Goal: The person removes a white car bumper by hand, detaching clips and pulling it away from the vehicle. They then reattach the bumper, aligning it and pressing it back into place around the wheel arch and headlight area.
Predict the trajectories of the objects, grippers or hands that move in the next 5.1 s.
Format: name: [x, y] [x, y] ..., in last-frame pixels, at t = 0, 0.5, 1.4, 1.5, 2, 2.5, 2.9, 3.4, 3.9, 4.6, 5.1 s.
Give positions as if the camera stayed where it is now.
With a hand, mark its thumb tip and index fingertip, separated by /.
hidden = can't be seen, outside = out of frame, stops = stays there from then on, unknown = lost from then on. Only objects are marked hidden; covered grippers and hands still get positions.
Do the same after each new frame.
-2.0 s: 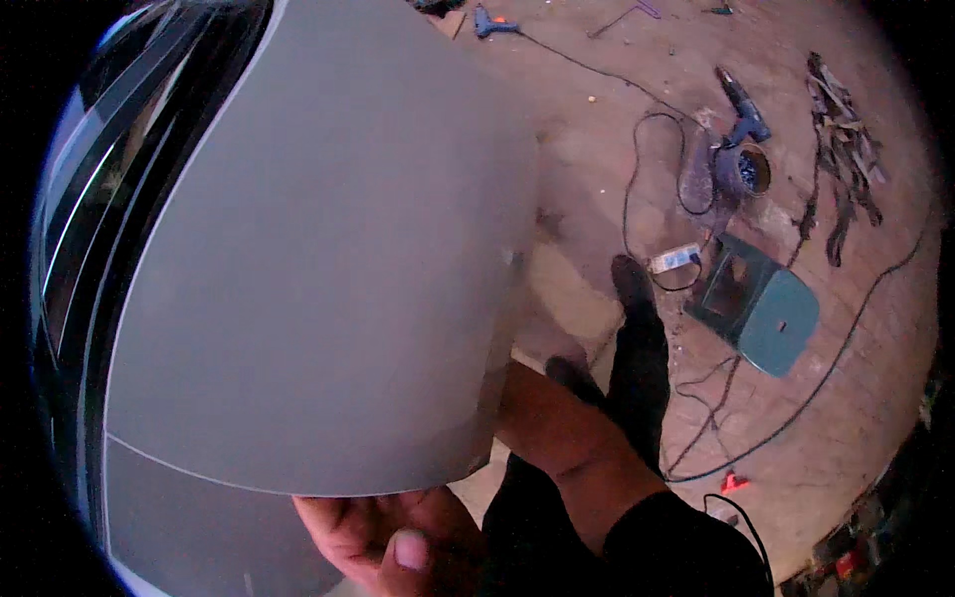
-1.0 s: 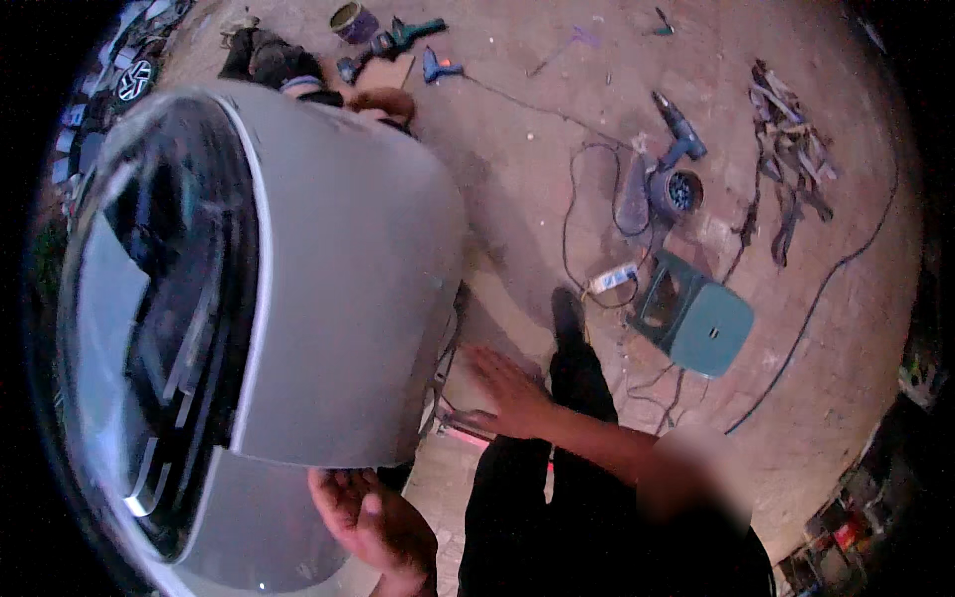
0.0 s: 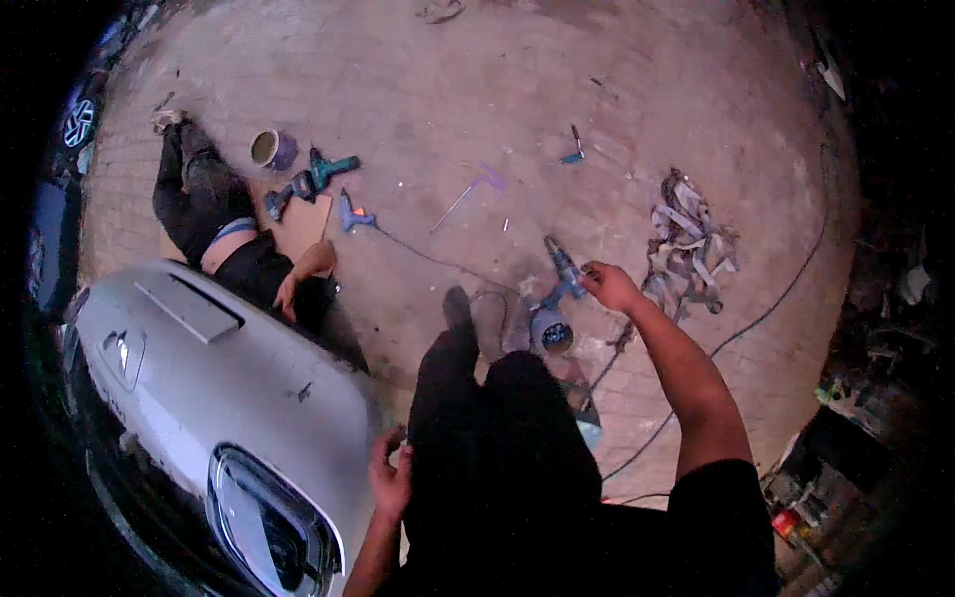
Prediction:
white front car bumper: [321, 418] [321, 418] [321, 418] [321, 418] [321, 418] [321, 418] [321, 418] [321, 418] [321, 418] [359, 449] [380, 457]
ratchet wrench: [577, 140] [577, 140] [558, 171] [540, 179] [493, 213] [454, 353] [406, 524] outside outside [422, 537] hidden
small chrome socket: [506, 225] [506, 225] [488, 250] [486, 253] [474, 270] [464, 370] [413, 520] [396, 586] outside [417, 517] hidden
left hand: [407, 455]/[399, 438] [416, 387]/[408, 381] [510, 246]/[507, 245] [512, 245]/[509, 245] [476, 273]/[478, 271] [471, 363]/[474, 355] [413, 513]/[419, 504] [394, 577]/[398, 556] [402, 590]/[418, 591] [389, 555]/[361, 542] [403, 560]/[382, 544]
right hand: [579, 283]/[586, 276] [593, 206]/[596, 197] [560, 185]/[565, 179] [543, 191]/[546, 184] [506, 211]/[497, 211] [470, 330]/[466, 334] [416, 495]/[412, 495] [401, 574]/[387, 571] [428, 587]/[408, 574] [446, 524]/[440, 517] [403, 506]/[396, 490]

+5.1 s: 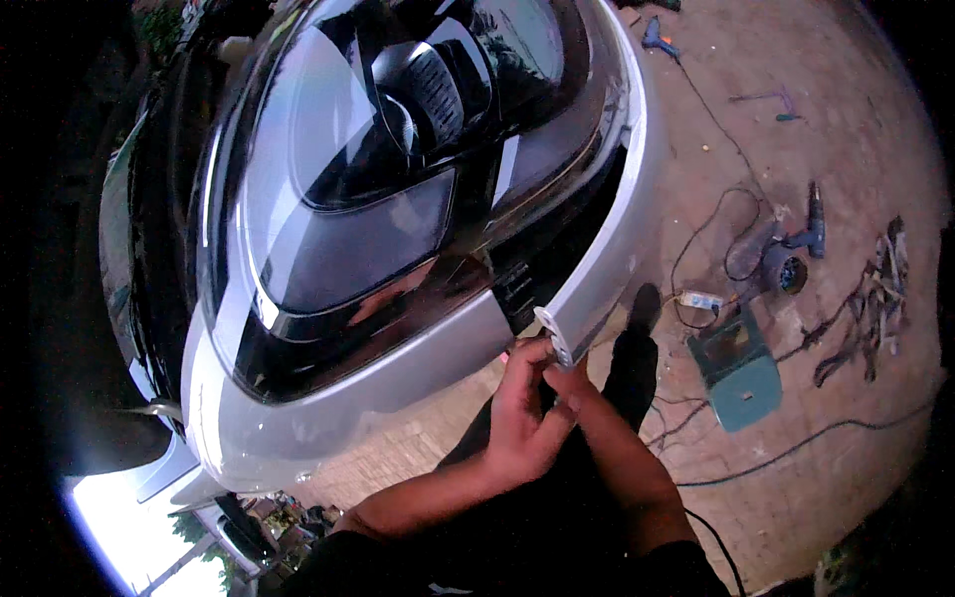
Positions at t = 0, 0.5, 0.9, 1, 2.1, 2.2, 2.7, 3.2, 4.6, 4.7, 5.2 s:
white front car bumper: [634, 216] [636, 205] [660, 192] [658, 197] [648, 229] [650, 224] [647, 215] [646, 216] [651, 188] [649, 187] [652, 194]
left hand: [568, 403]/[560, 345] [574, 404]/[566, 349] [584, 410]/[571, 349] [582, 410]/[571, 350] [576, 440]/[556, 362] [575, 439]/[558, 358] [561, 429]/[554, 345] [570, 437]/[556, 334] [578, 366]/[571, 304] stops

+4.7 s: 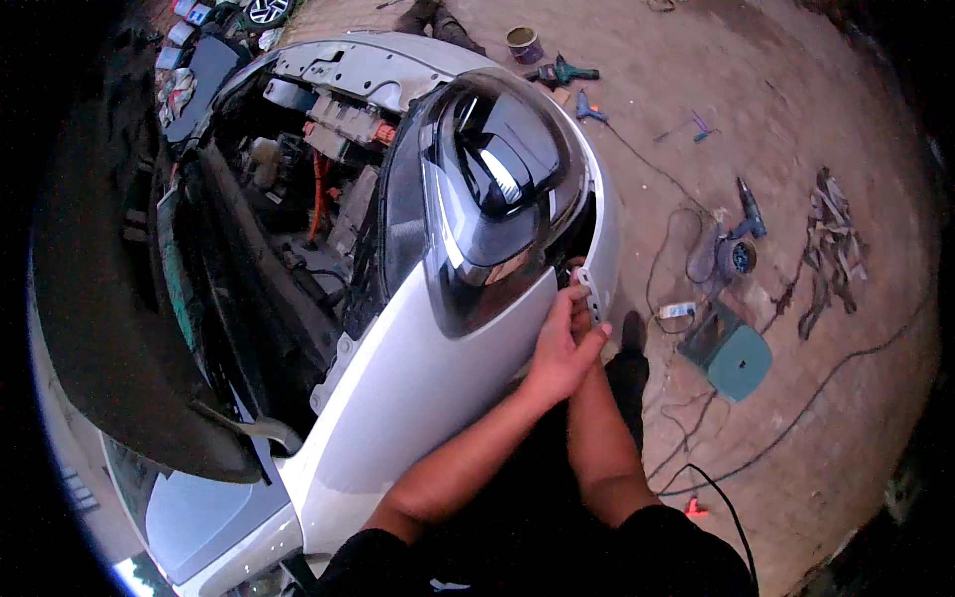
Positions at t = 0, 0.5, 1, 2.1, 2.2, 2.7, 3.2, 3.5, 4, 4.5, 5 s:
white front car bumper: [609, 221] [612, 225] [610, 224] [605, 228] [606, 228] [587, 231] [581, 237] [587, 232] [606, 242] [592, 253] [582, 268]
ratchet wrench: hidden hidden hidden hidden hidden hidden [652, 313] hidden hidden hidden [692, 248]
left hand: [602, 328]/[586, 292] [603, 331]/[586, 290] [603, 331]/[587, 293] [602, 329]/[587, 294] [604, 329]/[588, 293] [580, 328]/[566, 287] [590, 340]/[563, 286] [581, 377]/[563, 352] [578, 347]/[576, 342] [570, 346]/[562, 340] [571, 339]/[564, 334]

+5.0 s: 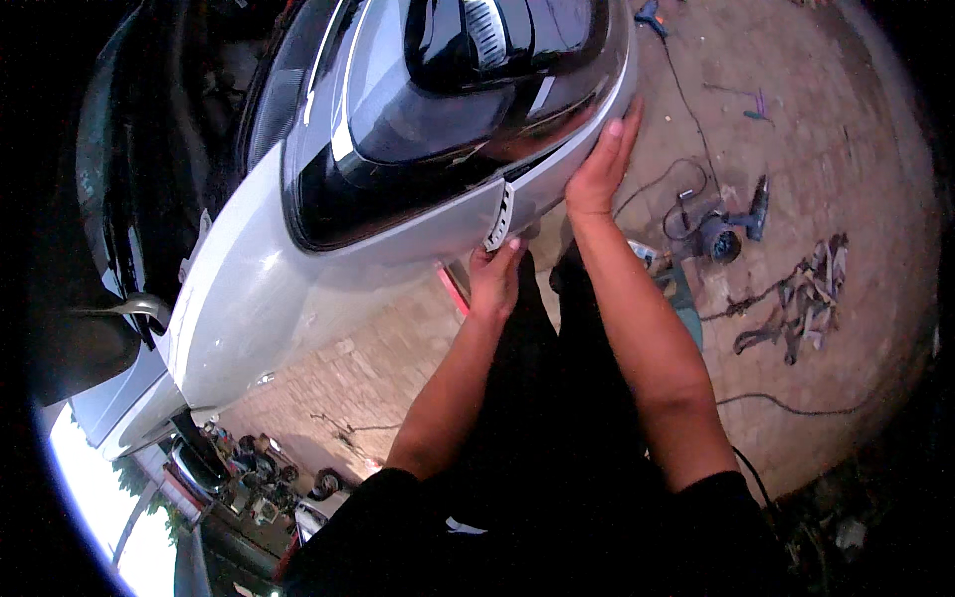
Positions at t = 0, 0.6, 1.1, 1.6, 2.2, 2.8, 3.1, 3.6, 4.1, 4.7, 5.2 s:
white front car bumper: [560, 172] [559, 173] [571, 172] [574, 172] [579, 154] [577, 127] [546, 127] [547, 127] [539, 116] [526, 125] [510, 126]
left hand: [511, 241]/[507, 232] [518, 237]/[503, 213] [512, 237]/[491, 213] [510, 241]/[492, 219] [510, 227]/[504, 214] [495, 231]/[472, 213] [471, 227]/[473, 214] [472, 223]/[472, 209] [464, 230]/[474, 213] [474, 235]/[472, 209] [569, 188]/[574, 182]
right hand: [616, 124]/[637, 99] [610, 128]/[636, 104] [625, 121]/[642, 92] [642, 156]/[658, 115] [606, 160]/[638, 134] [608, 207]/[611, 187] [603, 263]/[591, 252] [620, 167]/[647, 153] [505, 193]/[569, 173] [580, 206]/[586, 204] [635, 256]/[631, 251]

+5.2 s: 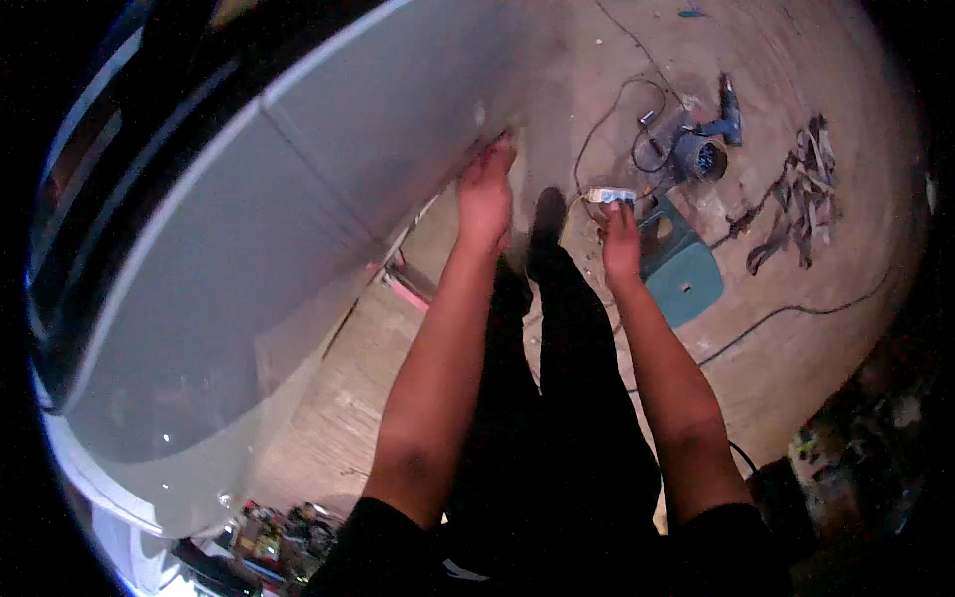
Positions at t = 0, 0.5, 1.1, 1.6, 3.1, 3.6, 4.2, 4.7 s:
white front car bumper: [403, 97] [382, 163] [382, 163] [451, 1] [384, 94] [342, 98] [368, 99] [336, 60]
green plastic stool: [679, 269] [679, 269] [679, 269] [679, 269] [679, 269] [698, 260] [630, 249] hidden
left hand: [501, 142]/[506, 133] [539, 173]/[515, 150] [557, 294]/[551, 286] [550, 298]/[548, 291] [544, 114]/[532, 108] [501, 131]/[476, 121] [509, 131]/[490, 130] [505, 98]/[484, 96]
right hand: [616, 203]/[609, 199] [587, 230]/[588, 223] [561, 100]/[592, 71] [530, 63]/[552, 25] [698, 379]/[703, 367] [672, 272]/[672, 260] [664, 138]/[666, 131] [646, 54]/[627, 38]

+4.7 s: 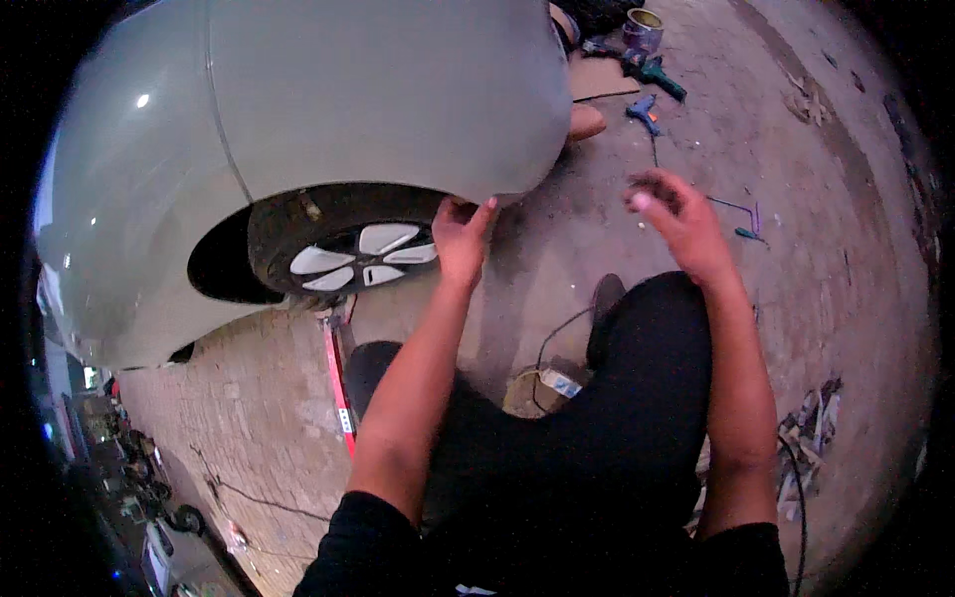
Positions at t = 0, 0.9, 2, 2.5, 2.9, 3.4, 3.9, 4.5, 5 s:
white front car bumper: [403, 97] [413, 92] [417, 92] [414, 89] [405, 84] [472, 88] outside outside [521, 78]
left hand: [492, 202]/[479, 193] [483, 195]/[480, 208] [467, 191]/[483, 200] [442, 199]/[467, 186] [443, 198]/[464, 190] [471, 202]/[495, 200] [509, 209]/[519, 196] [517, 197]/[521, 186] [487, 197]/[500, 198]
right hand: [643, 197]/[636, 184] [523, 195]/[526, 192] [513, 191]/[514, 190] [508, 195]/[510, 192] [504, 195]/[508, 197] [540, 199]/[545, 189] [558, 194]/[560, 188] [548, 197]/[549, 189] [539, 202]/[546, 199]

